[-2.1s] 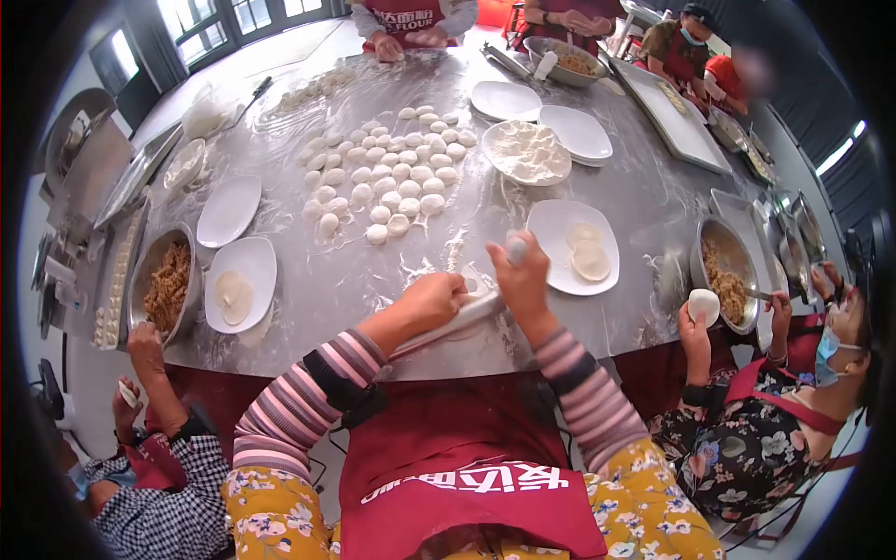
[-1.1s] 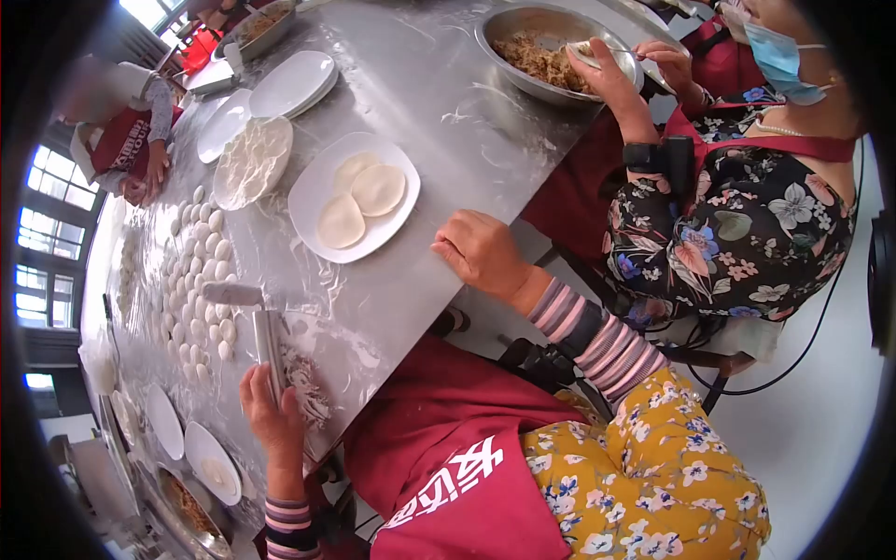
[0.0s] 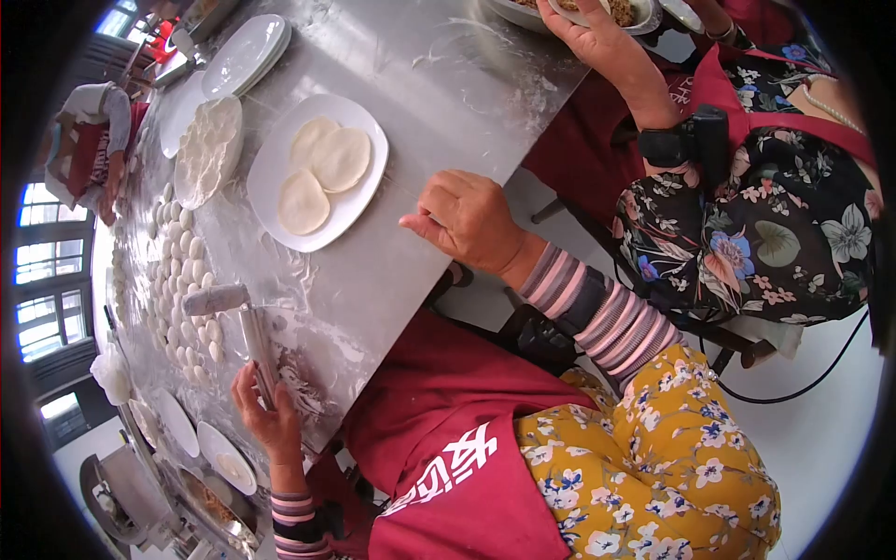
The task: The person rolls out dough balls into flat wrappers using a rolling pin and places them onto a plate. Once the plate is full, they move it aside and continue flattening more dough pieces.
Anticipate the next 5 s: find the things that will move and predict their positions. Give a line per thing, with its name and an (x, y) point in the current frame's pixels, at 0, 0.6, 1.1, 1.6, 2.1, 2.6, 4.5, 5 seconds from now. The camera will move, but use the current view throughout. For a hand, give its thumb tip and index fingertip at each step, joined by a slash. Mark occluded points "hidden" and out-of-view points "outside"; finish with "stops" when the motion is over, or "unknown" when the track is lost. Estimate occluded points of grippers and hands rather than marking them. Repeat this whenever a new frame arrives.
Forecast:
metal rolling pin with upright handle: (258, 350) (260, 350) (261, 349) (260, 350) (254, 364) (279, 387) (324, 412) (306, 395)
white dough piece: hidden hidden hidden hidden hidden hidden (324, 346) (308, 336)
left hand: (276, 387)/(251, 365) (278, 388)/(253, 364) (277, 386)/(252, 363) (278, 389)/(253, 365) (278, 397)/(253, 381) (196, 372)/(180, 371) (295, 364)/(295, 361) (291, 368)/(289, 364)
right hand: (409, 224)/(438, 215) (406, 222)/(436, 213) (412, 222)/(437, 213) (413, 224)/(438, 215) (368, 240)/(388, 228) (241, 309)/(223, 296) (279, 327)/(289, 323) (249, 312)/(261, 306)

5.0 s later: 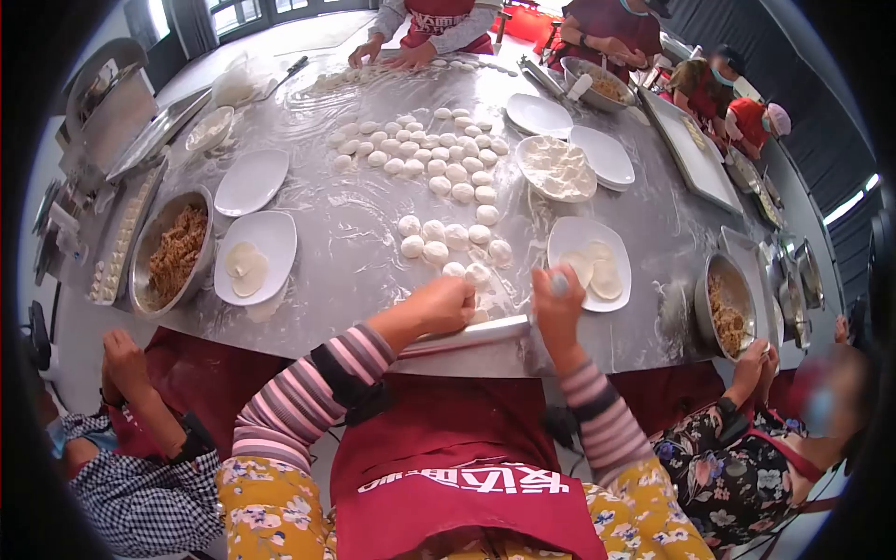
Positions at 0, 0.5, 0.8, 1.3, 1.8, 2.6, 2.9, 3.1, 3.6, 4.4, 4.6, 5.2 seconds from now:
metal rolling pin with upright handle: (469, 336) (469, 315) (466, 348) (470, 337) (469, 327) (489, 354) (489, 353) (486, 357) (467, 339) (465, 348) (466, 320) (467, 322)
white dough piece: (473, 311) (477, 293) (482, 320) (480, 315) (478, 308) (492, 316) (586, 243) stops
white dough piece: (500, 251) (500, 251) (500, 251) (500, 251) (500, 251) (500, 251) (490, 269) (484, 282) (466, 317) (474, 322) (483, 294) (481, 301)
left hand: (467, 311)/(465, 308) (473, 299)/(468, 297) (473, 313)/(469, 309) (475, 309)/(472, 306) (473, 303)/(471, 301) (515, 293)/(508, 289) (510, 256)/(517, 243) (502, 268)/(506, 251) (463, 305)/(459, 302) (465, 307)/(463, 305) (473, 300)/(470, 299) (470, 303)/(471, 300)
right hand: (533, 270)/(545, 279) (523, 250)/(537, 258) (538, 284)/(550, 291) (534, 275)/(547, 284) (528, 259)/(541, 268) (545, 312)/(561, 319) (545, 319)/(558, 326) (544, 319)/(557, 326) (534, 277)/(547, 286) (537, 285)/(549, 291) (526, 255)/(539, 261) (526, 255)/(540, 264)

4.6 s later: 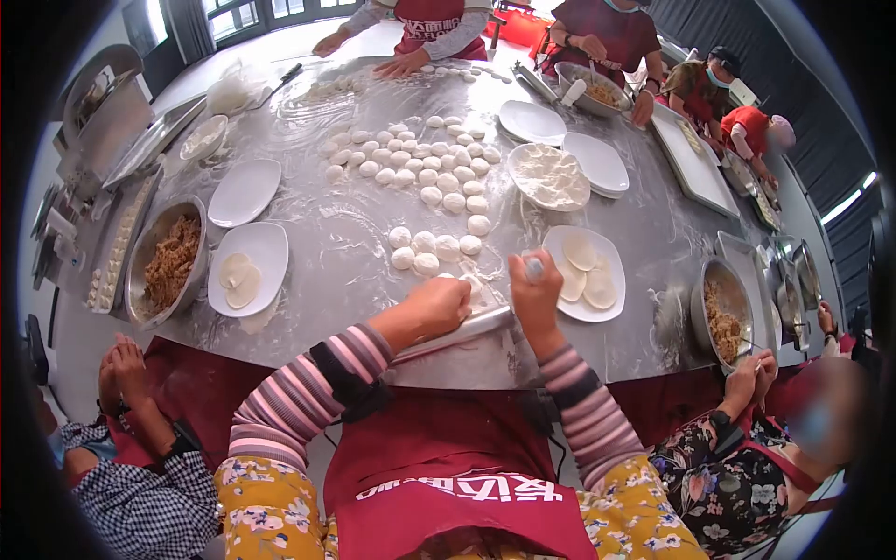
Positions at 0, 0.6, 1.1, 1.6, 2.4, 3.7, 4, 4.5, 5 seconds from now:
metal rolling pin with upright handle: (456, 333) (456, 336) (455, 350) (456, 358) (453, 326) (457, 333) (457, 330) (454, 334) (453, 346)
white dough piece: (473, 307) (472, 314) (470, 326) (463, 327) (465, 304) (572, 296) stops
white dough piece: (472, 284) (472, 284) (472, 284) (472, 284) (472, 284) (473, 307) (474, 306) (466, 308) (463, 324)
right hand: (516, 267)/(530, 274) (516, 268)/(530, 276) (524, 289)/(537, 296) (528, 299)/(541, 309) (507, 256)/(523, 259) (514, 268)/(529, 277) (516, 268)/(531, 276) (513, 269)/(528, 274) (521, 282)/(533, 290)

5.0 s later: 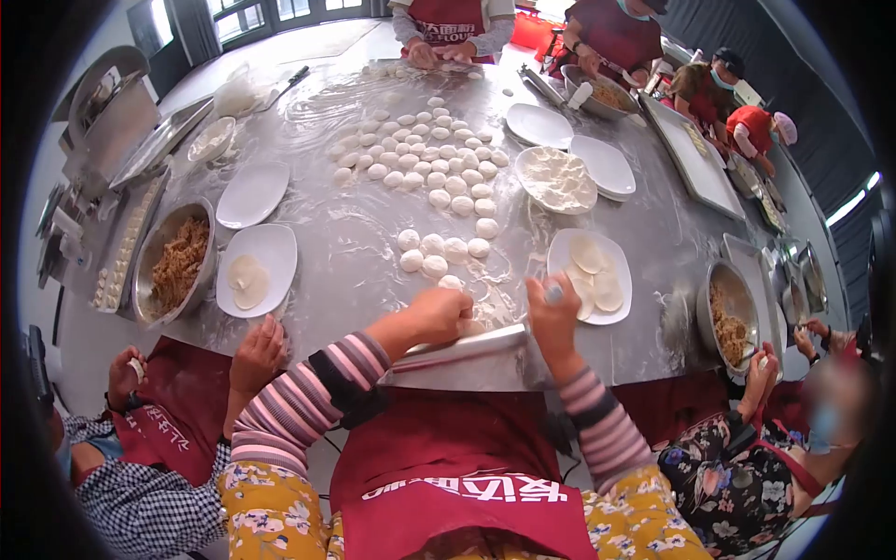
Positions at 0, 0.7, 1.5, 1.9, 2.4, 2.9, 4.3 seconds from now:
metal rolling pin with upright handle: (462, 347) (467, 345) (464, 368) (465, 348) (464, 346) (471, 370) (462, 331)
white dough piece: (472, 326) (477, 322) (473, 329) (478, 325) (469, 323) (580, 271) (580, 271)
white dough piece: (479, 248) (479, 248) (479, 248) (479, 248) (479, 248) (483, 247) (473, 308)
left hand: (466, 318)/(461, 316) (468, 322)/(465, 317) (464, 313)/(462, 313) (463, 311)/(463, 309) (470, 317)/(464, 314) (487, 243)/(475, 229) (462, 319)/(459, 313)
right hand: (529, 284)/(542, 292) (529, 278)/(543, 285) (538, 311)/(550, 319) (531, 284)/(543, 291) (526, 283)/(541, 289) (540, 331)/(555, 338) (516, 262)/(531, 267)

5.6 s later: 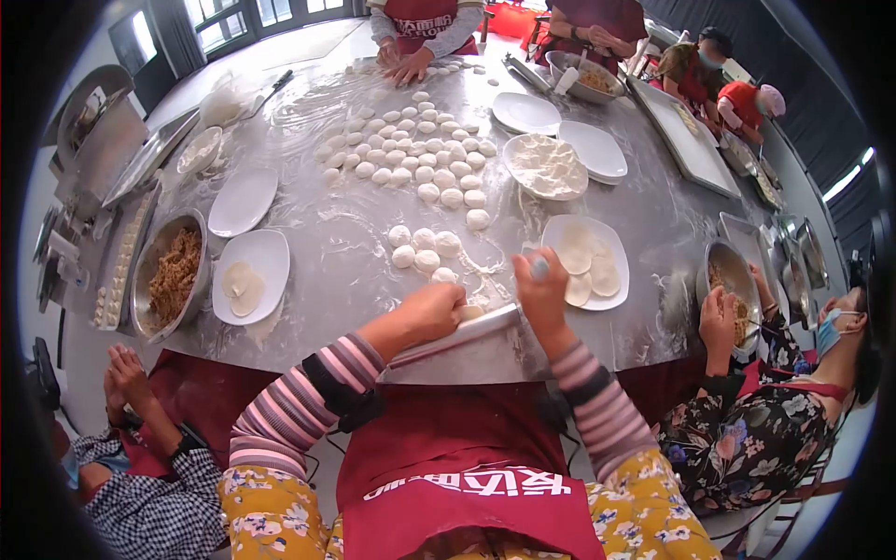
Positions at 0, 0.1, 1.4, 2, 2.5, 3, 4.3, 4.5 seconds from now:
metal rolling pin with upright handle: (462, 332) (460, 322) (462, 346) (467, 356) (465, 355) (462, 334) (461, 344) (458, 328)
white dough piece: (470, 312) (474, 300) (463, 322) (549, 256) (558, 247) stops
white dough piece: (477, 220) (477, 220) (477, 220) (475, 263) (473, 304) (470, 309) (471, 321) (475, 302)
left hand: (464, 315)/(458, 311) (466, 309)/(460, 306) (454, 314)/(454, 313) (516, 228)/(510, 224) (477, 291)/(473, 279) (465, 313)/(463, 310) (462, 311)/(458, 308) (464, 306)/(460, 304)
right hand: (516, 262)/(531, 268) (510, 249)/(525, 254) (527, 278)/(541, 284) (535, 317)/(552, 323) (534, 306)/(549, 312) (519, 264)/(534, 271) (522, 275)/(537, 282) (514, 255)/(529, 259)

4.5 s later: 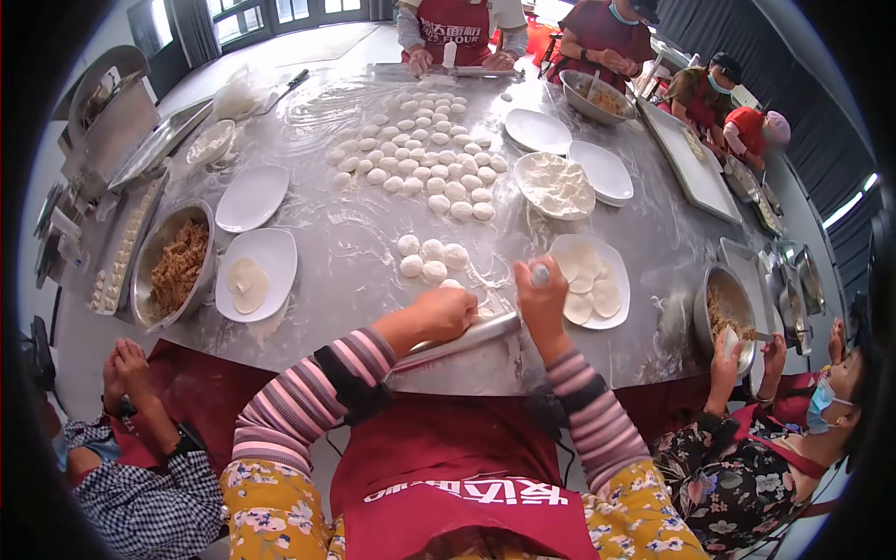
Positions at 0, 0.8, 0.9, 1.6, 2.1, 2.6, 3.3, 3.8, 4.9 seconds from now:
metal rolling pin with upright handle: (462, 340) (466, 346) (464, 338) (463, 372) (467, 365) (468, 368) (466, 346) (463, 336) (463, 370)
white dough piece: (479, 315) (477, 322) (479, 314) (466, 334) (477, 336) (593, 277) stops
white dough piece: (455, 256) (455, 256) (455, 256) (455, 256) (455, 256) (457, 264) (475, 320) (478, 311) (471, 333)
left hand: (469, 319)/(464, 316) (467, 325)/(463, 325) (469, 319)/(464, 317) (455, 315)/(454, 312) (494, 319)/(487, 312) (470, 261)/(462, 243) (472, 323)/(471, 322) (463, 318)/(462, 313) (461, 326)/(457, 325)
right hand: (521, 272)/(535, 277) (526, 280)/(540, 288) (522, 270)/(535, 278) (538, 313)/(550, 321) (535, 320)/(551, 325) (539, 331)/(553, 339) (526, 281)/(538, 287) (517, 270)/(531, 273) (536, 310)/(549, 316)

